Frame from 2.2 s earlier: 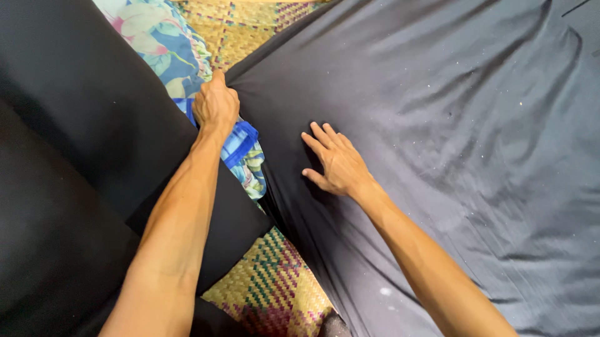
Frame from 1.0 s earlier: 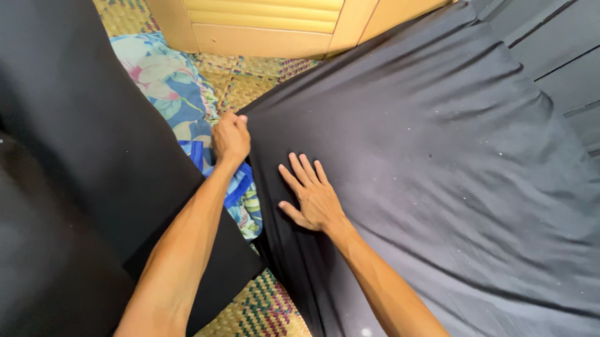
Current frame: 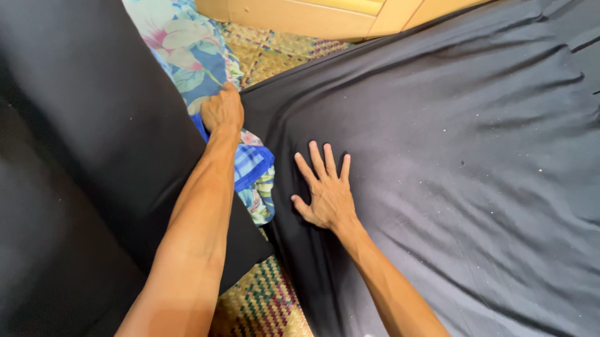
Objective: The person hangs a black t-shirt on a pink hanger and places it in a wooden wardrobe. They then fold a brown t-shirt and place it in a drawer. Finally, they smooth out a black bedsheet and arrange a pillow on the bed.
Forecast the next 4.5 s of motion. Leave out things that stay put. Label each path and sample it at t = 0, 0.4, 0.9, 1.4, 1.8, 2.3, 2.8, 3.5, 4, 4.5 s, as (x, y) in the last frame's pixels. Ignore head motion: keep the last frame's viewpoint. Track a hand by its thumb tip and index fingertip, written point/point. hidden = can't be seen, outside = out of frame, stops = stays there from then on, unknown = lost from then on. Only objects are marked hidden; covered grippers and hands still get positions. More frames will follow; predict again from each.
black bedsheet: (450, 187) (452, 189) (454, 195) (469, 219) (512, 295) outside outside stops
black bolster: (42, 239) (42, 239) (42, 239) (42, 239) (42, 239) (42, 239) (42, 239) (42, 239) (77, 223) (123, 217)
left hand: (229, 96)/(226, 94) (263, 91)/(253, 91) (249, 81)/(245, 81) (303, 108)/(289, 83) (375, 239)/(387, 202) (342, 335)/(390, 316) (356, 284)/(359, 269) outside outside outside
right hand: (294, 199)/(299, 154) (293, 200)/(298, 154) (292, 197)/(306, 150) (297, 198)/(308, 150) (382, 264)/(397, 229) outside/(393, 305) (382, 310)/(385, 281) (137, 278)/(123, 228) (63, 277)/(80, 213) (120, 280)/(134, 235)

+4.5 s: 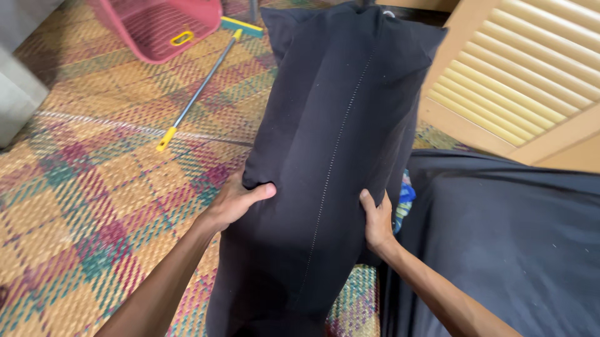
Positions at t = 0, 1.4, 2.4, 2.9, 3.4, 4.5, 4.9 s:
black bolster: (319, 178) outside outside outside outside outside outside
left hand: (274, 190)/(264, 163) outside outside outside outside outside outside
right hand: (364, 189)/(364, 178) outside outside outside outside outside outside

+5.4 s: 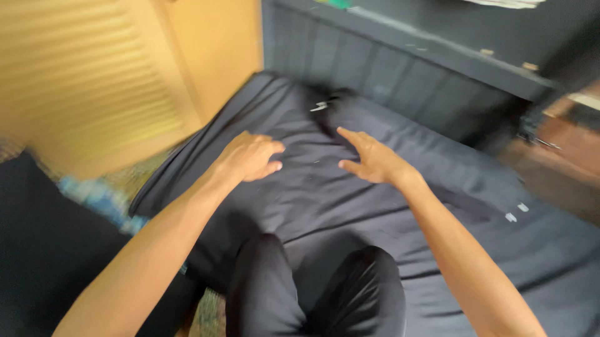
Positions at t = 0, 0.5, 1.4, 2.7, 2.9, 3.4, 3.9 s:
black rectangular pillow: (52, 248) (52, 248) (44, 290) (144, 240) (206, 202) (376, 172) (418, 186)
left hand: (277, 165)/(280, 149) (115, 221)/(109, 203) outside (128, 204)/(111, 192) (219, 175)/(212, 154) (418, 150)/(418, 124) (387, 186)/(401, 151)
right hand: (342, 165)/(341, 128) (175, 199)/(158, 163) (45, 315)/outside (148, 209)/(141, 145) (229, 174)/(252, 139) (425, 151)/(454, 156) (460, 187)/(485, 172)

